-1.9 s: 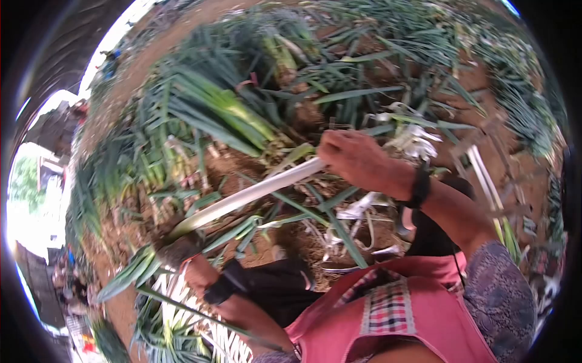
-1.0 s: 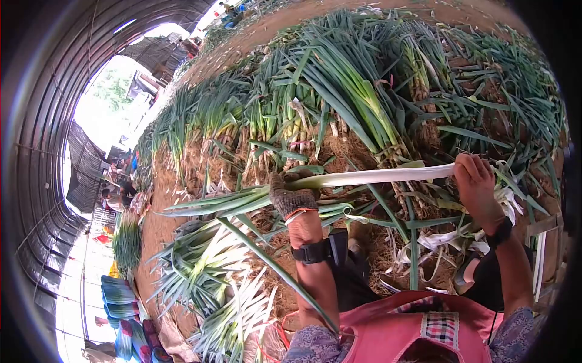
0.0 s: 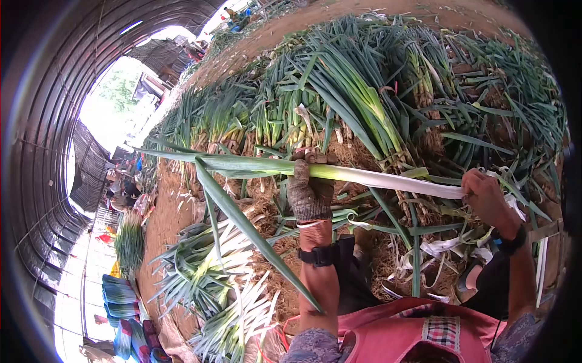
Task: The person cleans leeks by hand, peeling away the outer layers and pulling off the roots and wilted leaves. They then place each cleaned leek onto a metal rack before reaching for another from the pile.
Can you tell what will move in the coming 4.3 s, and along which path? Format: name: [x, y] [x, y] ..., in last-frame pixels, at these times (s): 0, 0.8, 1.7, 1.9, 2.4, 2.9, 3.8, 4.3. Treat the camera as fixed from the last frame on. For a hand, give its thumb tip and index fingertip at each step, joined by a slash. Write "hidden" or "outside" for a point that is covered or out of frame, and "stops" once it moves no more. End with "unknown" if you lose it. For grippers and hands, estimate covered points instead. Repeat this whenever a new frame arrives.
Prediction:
leek with long white stalk and bent leaf: [336, 172] [369, 184] [327, 191] [326, 192] [328, 193] [336, 191] [320, 195] [304, 196]
left hand: [307, 165]/[306, 155] [287, 169]/[298, 174] [270, 176]/[277, 176] [272, 176]/[274, 174] [269, 178]/[272, 174] [261, 171]/[267, 175] [264, 181]/[270, 187] [254, 197]/[263, 201]
right hand: [470, 199]/[471, 188] [491, 161]/[491, 163] [461, 194]/[461, 185] [460, 202]/[462, 198] [461, 197]/[464, 197] [481, 158]/[479, 167] [443, 203]/[441, 218] [548, 266]/[544, 263]

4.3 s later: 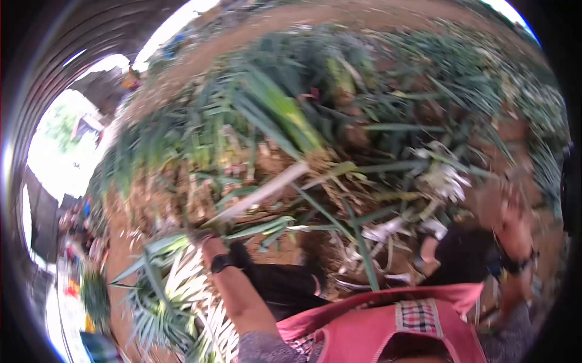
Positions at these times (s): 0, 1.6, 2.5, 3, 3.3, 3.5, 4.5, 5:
leek with long white stalk and bent leaf: [235, 210] [237, 199] [291, 176] [313, 171] [307, 176] [307, 177] [256, 179] [328, 159]
left hand: [190, 219]/[198, 221] [193, 212]/[201, 213] [232, 173]/[243, 172] [289, 173]/[283, 169] [294, 178]/[291, 178] [297, 182]/[294, 180] [216, 191]/[221, 187] [298, 159]/[311, 149]
right hand: [497, 212]/[491, 211] [456, 229]/[449, 210] [343, 204]/[341, 190] [348, 165]/[348, 162] [348, 168]/[348, 167] [348, 173]/[348, 171] [434, 140]/[434, 132] [347, 183]/[340, 165]

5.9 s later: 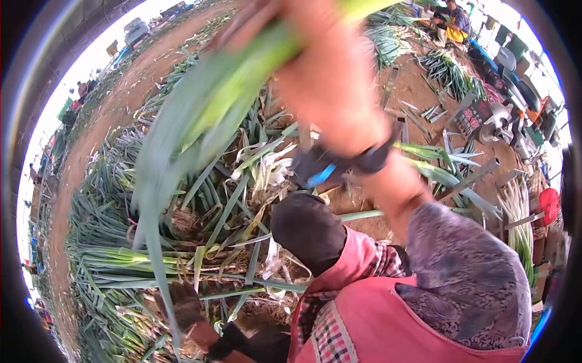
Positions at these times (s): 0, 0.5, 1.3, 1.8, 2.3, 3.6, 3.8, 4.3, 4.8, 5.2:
leek with long white stalk and bent leaf: [314, 23] [401, 62] [357, 122] stops
thick leek with fanned green leaves: hidden hidden hidden hidden [172, 254] [172, 254] [165, 257] [156, 263] [144, 277] [170, 281]
left hand: [155, 296]/[163, 288] [191, 286]/[195, 296] [229, 311]/[227, 310] [231, 297]/[232, 298] [208, 269]/[207, 268] [224, 254]/[219, 255] [221, 254]/[216, 255] [210, 265]/[208, 264] [178, 286]/[174, 283] [209, 310]/[205, 305]
right hand: outside [417, 72]/[418, 59] [399, 104]/[400, 95] [264, 210]/[239, 203] [252, 273]/[241, 270] [252, 256]/[245, 255] [253, 261]/[239, 260] [264, 268]/[250, 264] [192, 266]/[192, 265] [190, 288]/[190, 284]

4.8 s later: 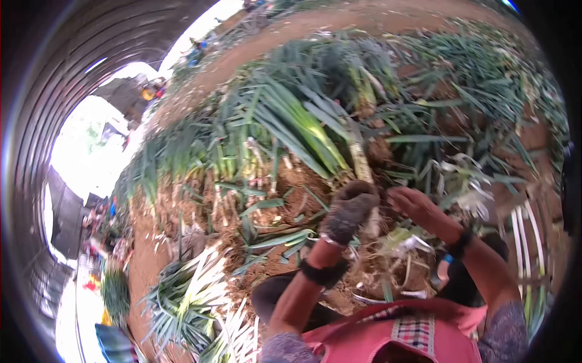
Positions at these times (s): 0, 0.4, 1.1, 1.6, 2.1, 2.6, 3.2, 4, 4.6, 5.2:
thick leek with fanned green leaves: [359, 162] [365, 185] [317, 166] [312, 185] [311, 186] [324, 194] [306, 187] [292, 200] [312, 192] [318, 200]
left hand: [374, 198]/[374, 193] [376, 240]/[377, 233] [308, 180]/[304, 167] [335, 194]/[330, 183] [324, 189]/[324, 180] [312, 184]/[317, 177] [262, 190]/[275, 188] [270, 198]/[275, 188] [287, 190]/[292, 184] [290, 194]/[295, 189]
right hand: [397, 198]/[391, 195] [358, 202]/[362, 200] [357, 228]/[347, 200] [355, 206]/[348, 188] [352, 211]/[348, 190] [353, 207]/[356, 191] [445, 136]/[448, 131] [380, 188]/[376, 166] [346, 207]/[354, 193] [354, 211]/[353, 188]

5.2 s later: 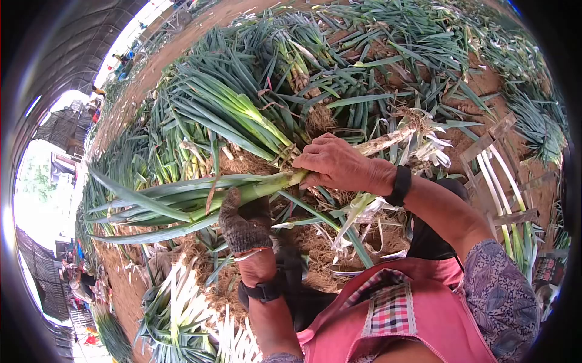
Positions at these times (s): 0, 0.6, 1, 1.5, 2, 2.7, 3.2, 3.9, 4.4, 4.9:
thick leek with fanned green leaves: [264, 187] [258, 190] [267, 187] [273, 178] [292, 171] [271, 169] [288, 163] [295, 163] stops
left hand: [229, 189]/[235, 182] [249, 190]/[247, 182] [296, 187]/[280, 175] [302, 180]/[284, 169] [323, 184]/[302, 171] [289, 178]/[278, 163] [315, 185]/[302, 169] [320, 184]/[311, 170] [320, 188]/[312, 173] [315, 188]/[308, 174]
right hand: [307, 189]/[300, 164] [298, 182]/[281, 161] [287, 169]/[281, 164] [330, 107]/[328, 92] [324, 108]/[317, 115] [321, 119]/[319, 117] [302, 150]/[295, 141] [322, 113]/[324, 106] [303, 128]/[287, 122] [320, 99]/[317, 96]

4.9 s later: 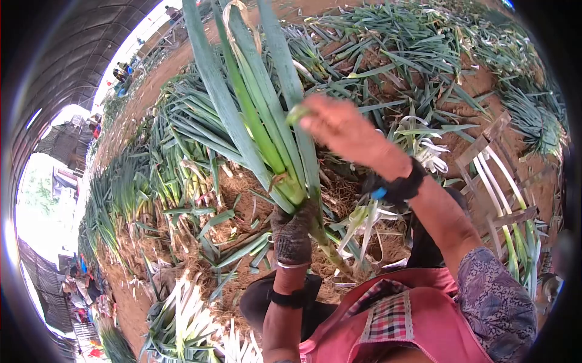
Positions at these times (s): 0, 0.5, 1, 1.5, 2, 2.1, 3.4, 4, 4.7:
thick leek with fanned green leaves: [289, 186] [295, 183] [258, 198] [234, 207] [241, 207] [242, 207] [220, 229] [209, 253] [249, 238]
outer leek leaf with pale sheath: hidden hidden hidden [202, 152] [222, 159] [222, 154] [415, 94] [374, 133] [370, 156]
left hand: [309, 205]/[302, 192] [314, 205]/[306, 190] [272, 203]/[263, 192] [234, 206]/[231, 188] [239, 207]/[237, 190] [239, 205]/[235, 192] [155, 253]/[169, 243] [152, 286]/[158, 254] [175, 267]/[191, 228]
right hand: [307, 121]/[305, 117] [304, 172]/[289, 168] [360, 92]/[359, 83] [283, 223]/[270, 208] [282, 227]/[263, 205] [283, 227]/[264, 205] [403, 101]/[406, 103] [368, 148]/[368, 135] [309, 227]/[312, 221]

